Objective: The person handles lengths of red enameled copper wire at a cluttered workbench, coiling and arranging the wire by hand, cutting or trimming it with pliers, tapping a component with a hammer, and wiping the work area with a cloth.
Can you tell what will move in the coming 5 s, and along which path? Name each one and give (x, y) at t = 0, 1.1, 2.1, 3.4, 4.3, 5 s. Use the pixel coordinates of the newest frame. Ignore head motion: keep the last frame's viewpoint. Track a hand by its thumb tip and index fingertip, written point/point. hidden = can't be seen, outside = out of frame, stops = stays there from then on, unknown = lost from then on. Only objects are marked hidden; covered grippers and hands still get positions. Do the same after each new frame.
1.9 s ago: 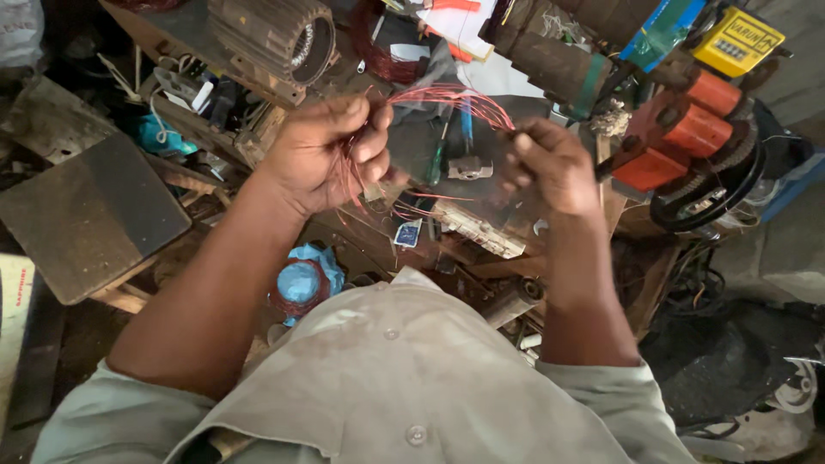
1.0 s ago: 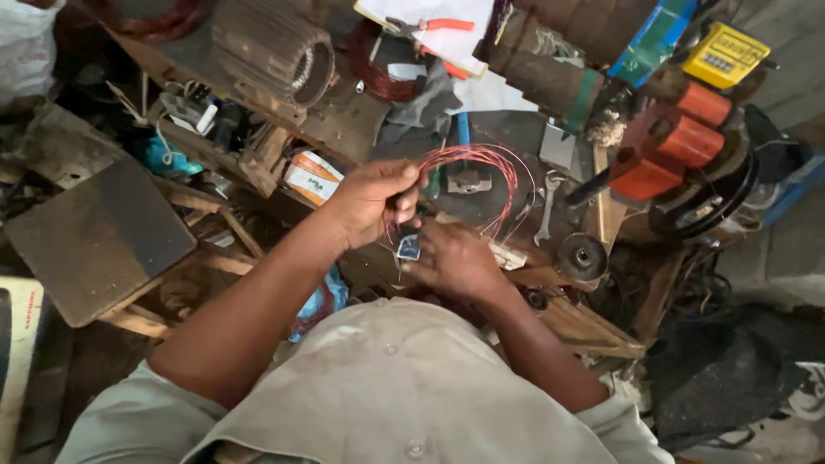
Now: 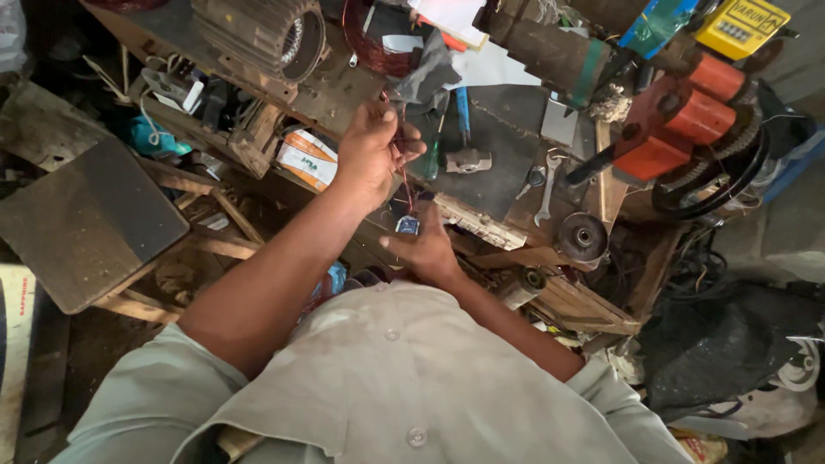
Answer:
bundle of red copper wire strands: (398, 161) (323, 187) (365, 187) (421, 219) (411, 260) (533, 276)
left hand: (391, 113)/(391, 112) (295, 177)/(309, 181) (305, 232)/(330, 212) (414, 225)/(414, 217) (411, 254)/(410, 252) (532, 279)/(528, 275)
right hand: (387, 240)/(416, 207) (584, 236)/(577, 245) (428, 202)/(421, 189) (462, 144)/(464, 127) (475, 180)/(461, 157) (709, 234)/(704, 236)

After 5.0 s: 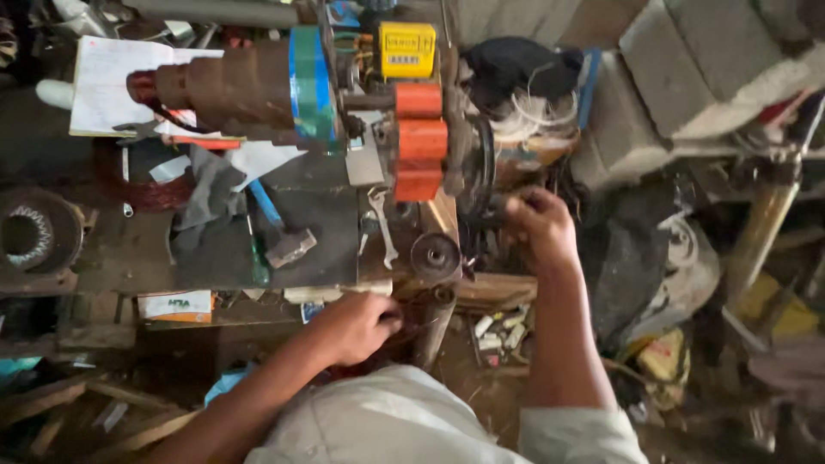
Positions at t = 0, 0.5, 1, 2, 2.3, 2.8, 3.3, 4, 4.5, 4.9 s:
bundle of red copper wire strands: (397, 322) (357, 333) (280, 391) (318, 371) (330, 365) (346, 346) (353, 368) (271, 398) (298, 414) (342, 393)
left hand: (396, 327)/(396, 322) (349, 336)/(348, 333) (278, 370)/(286, 372) (304, 396)/(301, 392) (322, 362)/(320, 361) (343, 345)/(340, 345) (348, 356)/(349, 354) (259, 402)/(269, 396) (283, 413)/(299, 397) (329, 389)/(337, 377)
right hand: (516, 204)/(516, 207) (493, 161)/(483, 161) (448, 243)/(447, 244) (377, 88)/(372, 79) outside outside outside (300, 366)/(288, 337) (322, 416)/(324, 395) (361, 400)/(356, 394)

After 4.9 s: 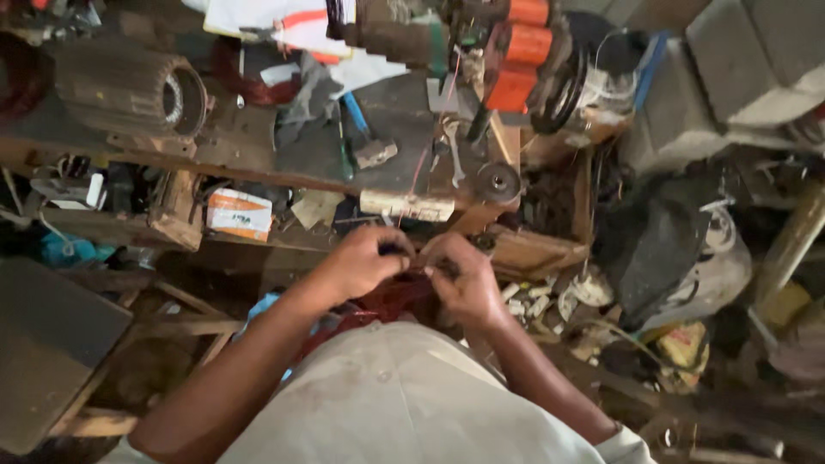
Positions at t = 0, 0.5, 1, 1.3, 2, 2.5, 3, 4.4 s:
bundle of red copper wire strands: (415, 267) (410, 252) (412, 267) (426, 254) (418, 253) (416, 243) (408, 237) (350, 236)
left hand: (403, 264)/(409, 258) (393, 241)/(400, 241) (406, 256)/(415, 256) (416, 230)/(413, 222) (411, 216)/(407, 210) (402, 207)/(397, 204) (397, 235)/(409, 243) (348, 233)/(329, 164)
right hand: (432, 272)/(431, 264) (455, 257)/(439, 247) (424, 287)/(433, 250) (456, 270)/(444, 254) (448, 242)/(445, 243) (437, 247)/(433, 233) (413, 252)/(418, 228) (367, 278)/(368, 213)

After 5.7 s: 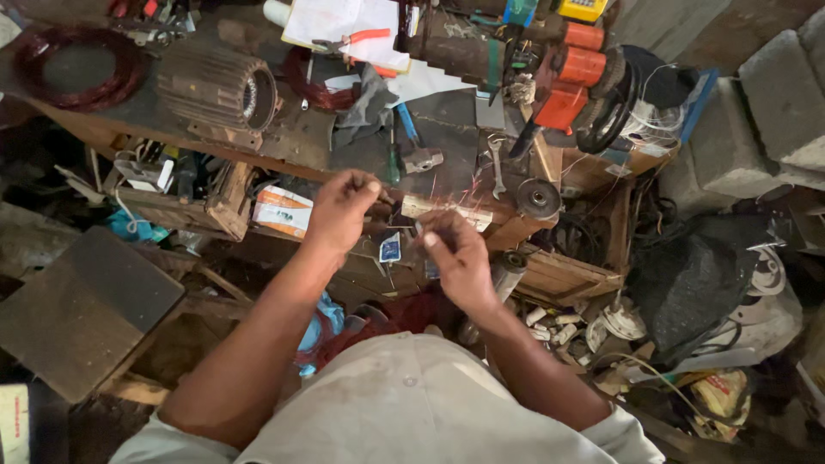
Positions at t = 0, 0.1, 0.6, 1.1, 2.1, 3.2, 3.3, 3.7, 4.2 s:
bundle of red copper wire strands: (410, 209) (409, 215) (399, 223) (412, 229) (489, 206) (418, 243) (419, 244) (419, 238) (396, 198)
left hand: (377, 184)/(379, 188) (388, 199)/(393, 201) (360, 178)/(389, 194) (383, 197)/(390, 208) (360, 252)/(366, 243) (416, 240)/(420, 222) (411, 240)/(413, 228) (420, 250)/(409, 235) (381, 203)/(384, 203)
right hand: (426, 236)/(425, 229) (412, 249)/(411, 241) (410, 276)/(390, 252) (410, 258)/(404, 256) (494, 203)/(494, 197) (422, 250)/(414, 232) (424, 242)/(417, 233) (420, 234)/(417, 241) (426, 232)/(418, 236)

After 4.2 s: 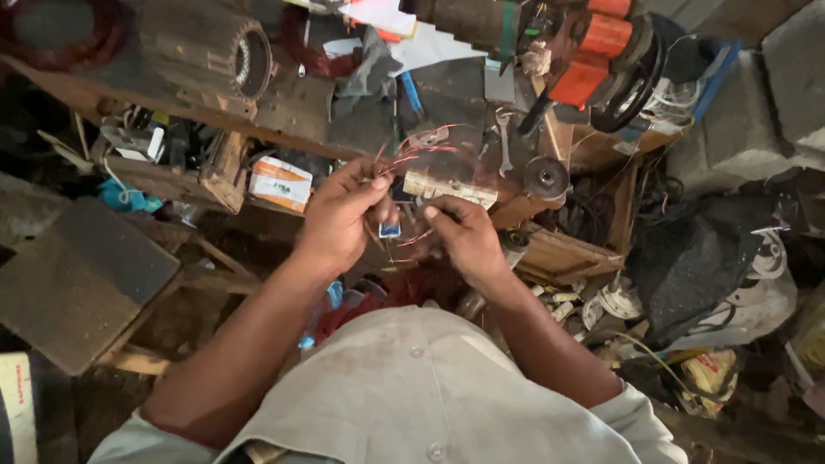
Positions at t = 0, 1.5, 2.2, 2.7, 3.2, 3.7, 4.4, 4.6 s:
bundle of red copper wire strands: (400, 174) (172, 192) (168, 182) (244, 93) (274, 73) (322, 5) (219, 63) (194, 65)
left hand: (383, 180)/(386, 180) (14, 147)/(38, 129) outside outside/(84, 27) outside/(140, 16) (98, 76)/(124, 62) (201, 61)/(216, 84) (95, 27)/(144, 67)
right hand: (429, 211)/(421, 214) (453, 133)/(432, 151) (456, 141)/(448, 137) (273, 180)/(279, 81) (300, 103)/(302, 76) (379, 73)/(383, 101) (410, 101)/(408, 76) (428, 183)/(412, 143)

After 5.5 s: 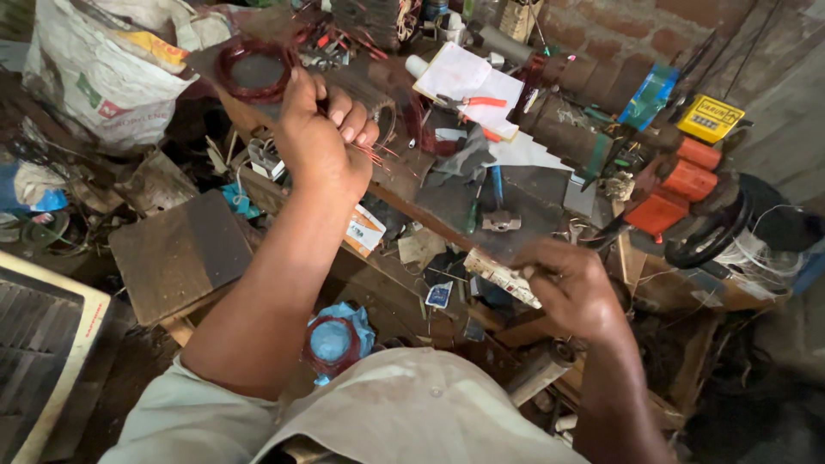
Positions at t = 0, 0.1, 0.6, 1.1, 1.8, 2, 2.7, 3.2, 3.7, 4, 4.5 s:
bundle of red copper wire strands: (371, 151) (374, 148) (421, 155) (437, 141) (454, 163) (449, 190) (408, 223) (435, 188) (457, 231) (455, 231) (479, 184)
left hand: (295, 68)/(319, 94) (293, 63)/(318, 93) (317, 58)/(340, 97) (394, 85)/(406, 91) (370, 60)/(395, 66) (371, 56)/(387, 65) (366, 80)/(382, 100) (386, 54)/(376, 88) (417, 114)/(403, 151) (424, 120)/(404, 155) (449, 114)/(457, 129)
right hand: (533, 272)/(518, 259) (540, 277)/(521, 263) (475, 313)/(471, 267) (478, 277)/(498, 221) (443, 295)/(451, 253) (456, 283)/(490, 224) (458, 333)/(470, 282) (432, 366)/(443, 292) (534, 396)/(518, 381) (544, 373)/(530, 349) (507, 282)/(554, 222)

